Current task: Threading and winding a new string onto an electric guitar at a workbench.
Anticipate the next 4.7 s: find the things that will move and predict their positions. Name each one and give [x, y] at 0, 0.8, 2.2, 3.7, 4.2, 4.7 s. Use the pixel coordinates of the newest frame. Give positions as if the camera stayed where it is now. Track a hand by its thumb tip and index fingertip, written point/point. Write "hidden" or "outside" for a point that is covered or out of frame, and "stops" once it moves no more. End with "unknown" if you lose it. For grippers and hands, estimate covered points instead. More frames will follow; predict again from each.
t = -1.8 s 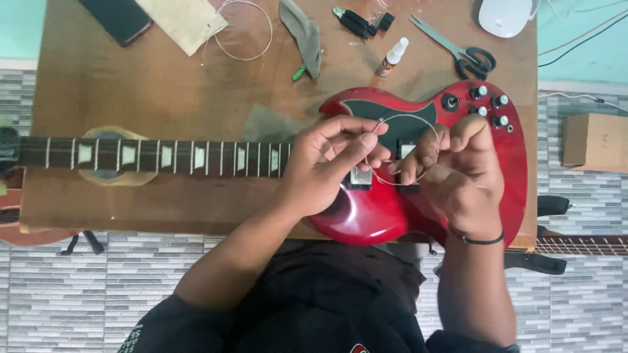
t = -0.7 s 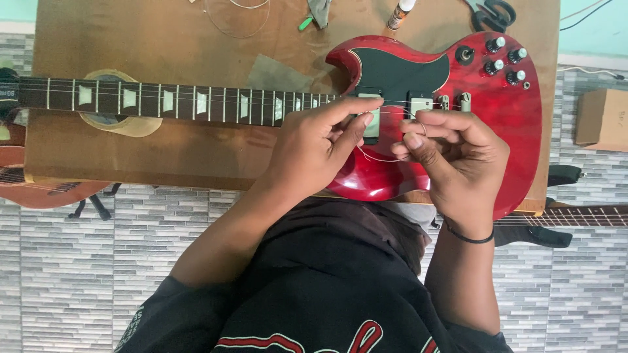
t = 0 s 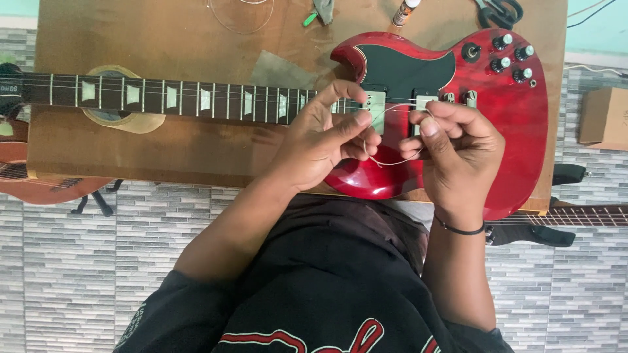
coiled metal guitar string: [397, 134] [396, 146] [396, 106] [364, 122] [357, 124] [365, 128]
left hand: [366, 120]/[364, 104] [340, 94]/[384, 128] [369, 123]/[359, 119] [353, 96]/[351, 100] [351, 101]/[349, 113] [352, 99]/[347, 91]
right hand: [426, 124]/[432, 108] [407, 113]/[416, 109] [418, 112]/[422, 117] [367, 153]/[374, 156] [420, 152]/[428, 141] [395, 132]/[389, 142]

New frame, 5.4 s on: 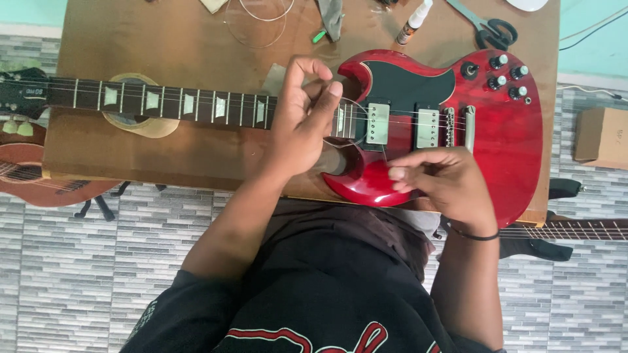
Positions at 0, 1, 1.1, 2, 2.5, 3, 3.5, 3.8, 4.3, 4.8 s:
coiled metal guitar string: [353, 124] [367, 127] [365, 128] [384, 132] [380, 131] [383, 135] [377, 136] [378, 140] [377, 135] [375, 116]
left hand: [338, 86]/[329, 84] [345, 88]/[340, 86] [343, 90]/[337, 87] [364, 108]/[359, 85] [359, 106]/[355, 85] [363, 106]/[356, 83] [373, 115]/[368, 95] [362, 106]/[356, 86] [365, 110]/[358, 89] [338, 91]/[330, 73]
right hand: [394, 174]/[390, 163] [391, 135]/[408, 127] [392, 139]/[397, 142] [405, 138]/[388, 153] [370, 164]/[378, 147] [400, 146]/[406, 139] [386, 146]/[389, 159] [394, 155]/[379, 170] [360, 178]/[370, 156] [456, 142]/[457, 136]

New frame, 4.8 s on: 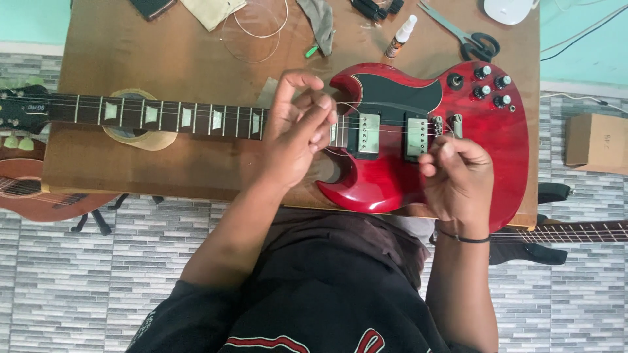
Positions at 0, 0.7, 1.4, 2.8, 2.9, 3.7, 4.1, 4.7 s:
coiled metal guitar string: [365, 126] [374, 141] [353, 119] [386, 129] [383, 128] [353, 98] [350, 105] [381, 130]
left hand: [328, 102]/[320, 86] [354, 111]/[341, 96] [320, 92]/[309, 74] [343, 133]/[346, 125] [343, 128]/[343, 126] [302, 78]/[305, 82] [317, 85]/[334, 87] [361, 109]/[358, 112]
right hand: [443, 149]/[444, 143] [372, 158]/[357, 178] [424, 161]/[433, 140] [552, 149]/[567, 151] [522, 149]/[550, 142] [448, 167]/[498, 144] [412, 155]/[426, 153] [395, 157]/[413, 158]

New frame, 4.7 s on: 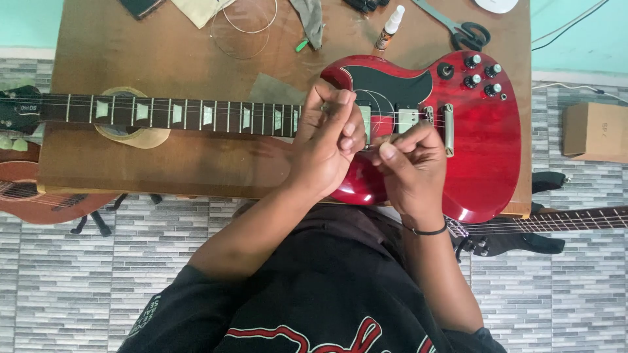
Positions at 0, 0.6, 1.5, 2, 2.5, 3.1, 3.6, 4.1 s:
coiled metal guitar string: [368, 120] [351, 112] [317, 108] [355, 124] [354, 135] [367, 150] [368, 141] [364, 130]
left hand: [347, 99]/[344, 102] [323, 87]/[320, 90] [286, 75]/[284, 82] [340, 91]/[336, 97] [341, 98]/[343, 110] [358, 119]/[355, 131] [346, 110]/[356, 136] [337, 93]/[350, 114]
right hand: [384, 147]/[402, 148] [368, 163]/[390, 109] [435, 143]/[438, 132] [389, 138]/[383, 123] [369, 150]/[373, 140] [383, 135]/[397, 129] [394, 137]/[403, 132] [423, 133]/[426, 135]

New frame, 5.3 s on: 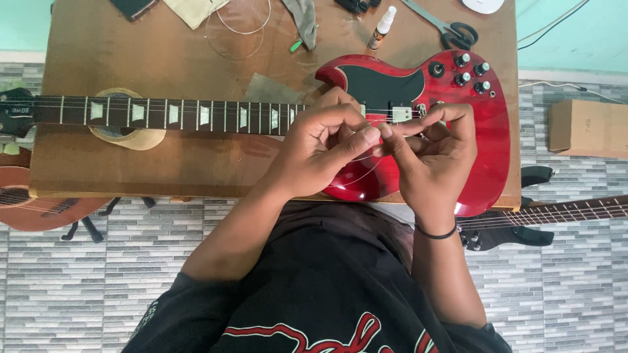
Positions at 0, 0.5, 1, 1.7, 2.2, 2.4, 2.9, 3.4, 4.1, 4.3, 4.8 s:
coiled metal guitar string: [357, 152] [359, 134] [363, 149] [355, 98] [357, 100] [360, 99] [356, 98] [365, 103] [356, 96] [359, 98] [367, 107]
left hand: [377, 137]/[370, 147] [348, 105]/[353, 121] [376, 138]/[374, 155] [347, 103]/[350, 116] [377, 160]/[340, 136] [379, 139]/[344, 138] [367, 113]/[332, 135] [373, 117]/[337, 137] [355, 117]/[327, 117] [374, 134]/[338, 123] [373, 119]/[338, 135]
right hand: [389, 125]/[429, 120] [383, 143]/[401, 122] [390, 116]/[412, 109] [400, 147]/[398, 144] [383, 143]/[407, 127] [381, 137]/[412, 126] [380, 138]/[385, 117] [418, 128]/[420, 121] [385, 135]/[413, 123] [379, 132]/[406, 128] [382, 136]/[439, 117]

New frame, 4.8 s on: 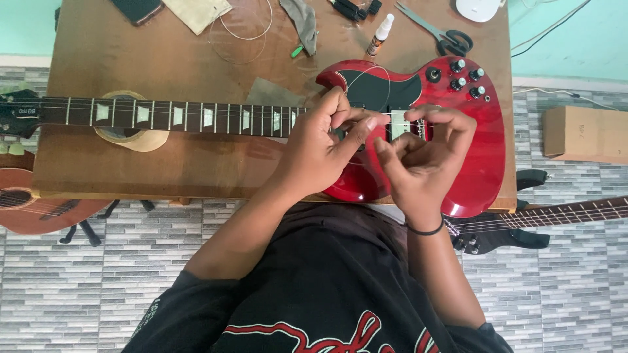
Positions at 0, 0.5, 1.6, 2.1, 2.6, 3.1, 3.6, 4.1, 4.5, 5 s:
coiled metal guitar string: [367, 108] [373, 116] [363, 112] [364, 111] [368, 115] [369, 119] [375, 113] [354, 120] [353, 124] [358, 121]
left hand: [373, 120]/[340, 135] [374, 125]/[347, 132] [365, 125]/[332, 123] [363, 124]/[333, 122] [369, 121]/[339, 130] [365, 125]/[339, 133] [365, 140]/[345, 145] [347, 129]/[320, 126] [351, 134]/[324, 131] [346, 123]/[316, 123]
right hand: [382, 137]/[437, 118] [395, 134]/[424, 111] [377, 132]/[393, 143] [396, 135]/[397, 125] [393, 126]/[378, 140] [398, 117]/[395, 119] [373, 134]/[371, 139] [364, 150]/[375, 150] [360, 132]/[370, 121] [425, 115]/[440, 102]

